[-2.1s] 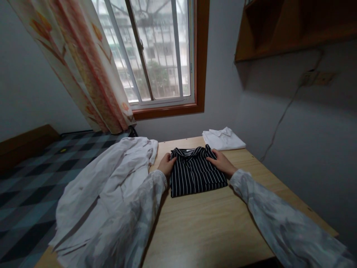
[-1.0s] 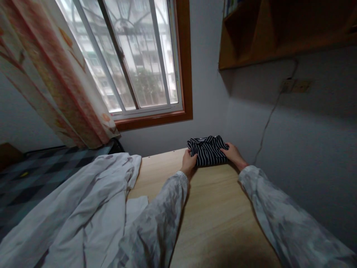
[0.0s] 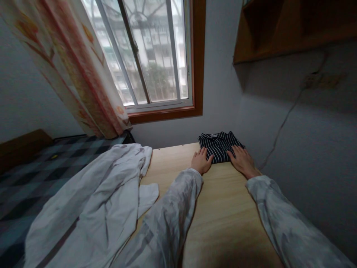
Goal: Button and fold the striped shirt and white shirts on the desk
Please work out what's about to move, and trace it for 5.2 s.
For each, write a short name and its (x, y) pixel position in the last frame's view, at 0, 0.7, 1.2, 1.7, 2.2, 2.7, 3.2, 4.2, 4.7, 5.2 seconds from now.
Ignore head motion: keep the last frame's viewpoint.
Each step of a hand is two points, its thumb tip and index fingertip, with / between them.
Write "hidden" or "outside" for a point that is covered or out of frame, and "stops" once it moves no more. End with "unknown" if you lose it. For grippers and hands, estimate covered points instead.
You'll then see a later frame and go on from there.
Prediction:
white long-sleeved shirt: (114, 190) (132, 192) (133, 192) (181, 170) (181, 188) (187, 194) (185, 199) (183, 203) (178, 208) (173, 208)
left hand: (213, 156)/(209, 149) (128, 173)/(118, 168) (124, 172)/(113, 177) unknown
right hand: (228, 153)/(231, 147) (214, 176)/(211, 162) (214, 175)/(212, 163) (192, 177)/(191, 178) (196, 169)/(197, 169) (210, 165)/(208, 166) (202, 175)/(199, 171) (194, 178)/(195, 179) (188, 176)/(183, 177) (181, 160)/(180, 155)

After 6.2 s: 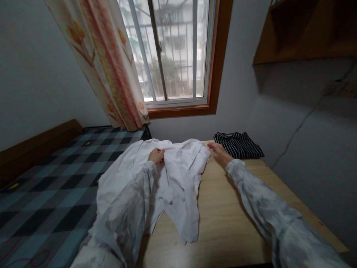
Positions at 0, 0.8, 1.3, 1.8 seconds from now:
white long-sleeved shirt: (181, 177) (182, 169) (188, 171) (194, 171)
left hand: (166, 148)/(163, 152) (161, 165)/(159, 166) (170, 173)/(163, 178) (165, 175)/(165, 174)

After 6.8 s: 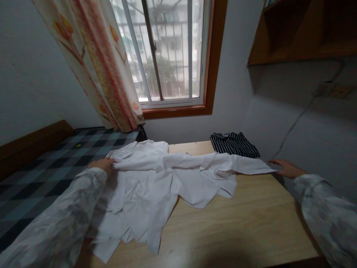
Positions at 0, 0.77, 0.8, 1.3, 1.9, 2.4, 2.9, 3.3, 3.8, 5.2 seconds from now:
white long-sleeved shirt: (187, 177) (196, 178) (196, 178) (198, 178) (199, 179) (199, 179) (194, 181) (194, 183) stops
left hand: (114, 168)/(117, 163) (189, 166)/(186, 160) (189, 166)/(187, 161) (186, 160)/(188, 163) (190, 164)/(189, 166) (189, 161)/(187, 163) (189, 161)/(188, 165) (190, 163)/(189, 166) (192, 164)/(191, 167) (192, 163)/(191, 164)
right hand: (273, 164)/(272, 163) (207, 160)/(210, 158) (208, 160)/(210, 159) (211, 156)/(211, 154) (221, 164)/(215, 160) (217, 161)/(213, 158) (196, 162)/(192, 163) (194, 163)/(192, 163) (193, 163)/(193, 161) (192, 163)/(197, 168)

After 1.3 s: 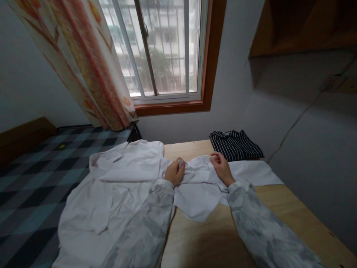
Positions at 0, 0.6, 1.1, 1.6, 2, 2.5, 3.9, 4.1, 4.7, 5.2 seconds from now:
white long-sleeved shirt: (197, 183) (198, 184) (198, 184) (193, 188) (192, 190) stops
left hand: (184, 164)/(186, 166) (188, 168)/(187, 170) (186, 164)/(185, 167) (187, 165)/(185, 169) (188, 167)/(187, 170) stops
right hand: (211, 158)/(211, 155) (222, 167)/(215, 161) (218, 163)/(213, 160) (194, 166)/(190, 167) (192, 166)/(191, 167) (191, 167)/(191, 165) (191, 167)/(195, 173) (190, 168)/(192, 171) stops

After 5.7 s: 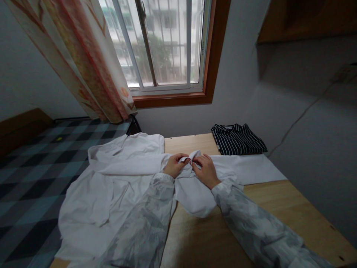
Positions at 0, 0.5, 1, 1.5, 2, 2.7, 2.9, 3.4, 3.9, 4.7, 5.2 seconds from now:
left hand: (191, 160)/(190, 159) (190, 160)/(190, 159) (189, 161)/(190, 158) (193, 162)/(191, 161) (192, 161)/(188, 164) (188, 156)/(186, 154) (182, 152)/(180, 149) (190, 169)/(183, 167) (189, 164)/(187, 163) (194, 159)/(192, 161) (194, 159)/(194, 162)
right hand: (191, 163)/(191, 164) (192, 164)/(191, 165) (192, 163)/(192, 165) (193, 162)/(195, 164) (192, 162)/(193, 165) (195, 157)/(194, 157) (195, 158)/(193, 156) (202, 167)/(203, 168) (198, 160)/(199, 162) (195, 158)/(194, 159) (194, 159)/(193, 157)

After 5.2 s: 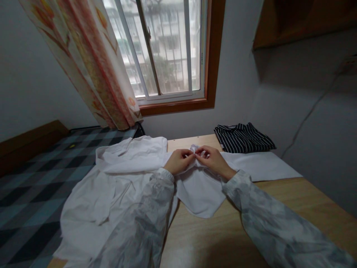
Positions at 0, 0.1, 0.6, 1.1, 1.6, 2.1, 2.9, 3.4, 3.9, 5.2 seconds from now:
white long-sleeved shirt: (197, 181) (198, 181) (198, 180) (198, 181) (198, 182) (198, 177) (198, 164) (201, 168) (201, 172) (201, 175)
left hand: (196, 155)/(196, 160) (196, 155)/(196, 160) (196, 154)/(195, 157) (198, 155)/(196, 158) (197, 156)/(197, 158) (167, 164)/(162, 162) (166, 145)/(164, 138) (193, 162)/(188, 156) (197, 167)/(195, 167) (198, 162)/(199, 162)
right hand: (196, 156)/(195, 154) (196, 157)/(195, 154) (197, 157)/(194, 154) (198, 157)/(198, 157) (198, 153)/(199, 157) (224, 161)/(228, 158) (224, 139)/(230, 125) (211, 153)/(214, 149) (203, 158)/(204, 160) (200, 161)/(201, 157)

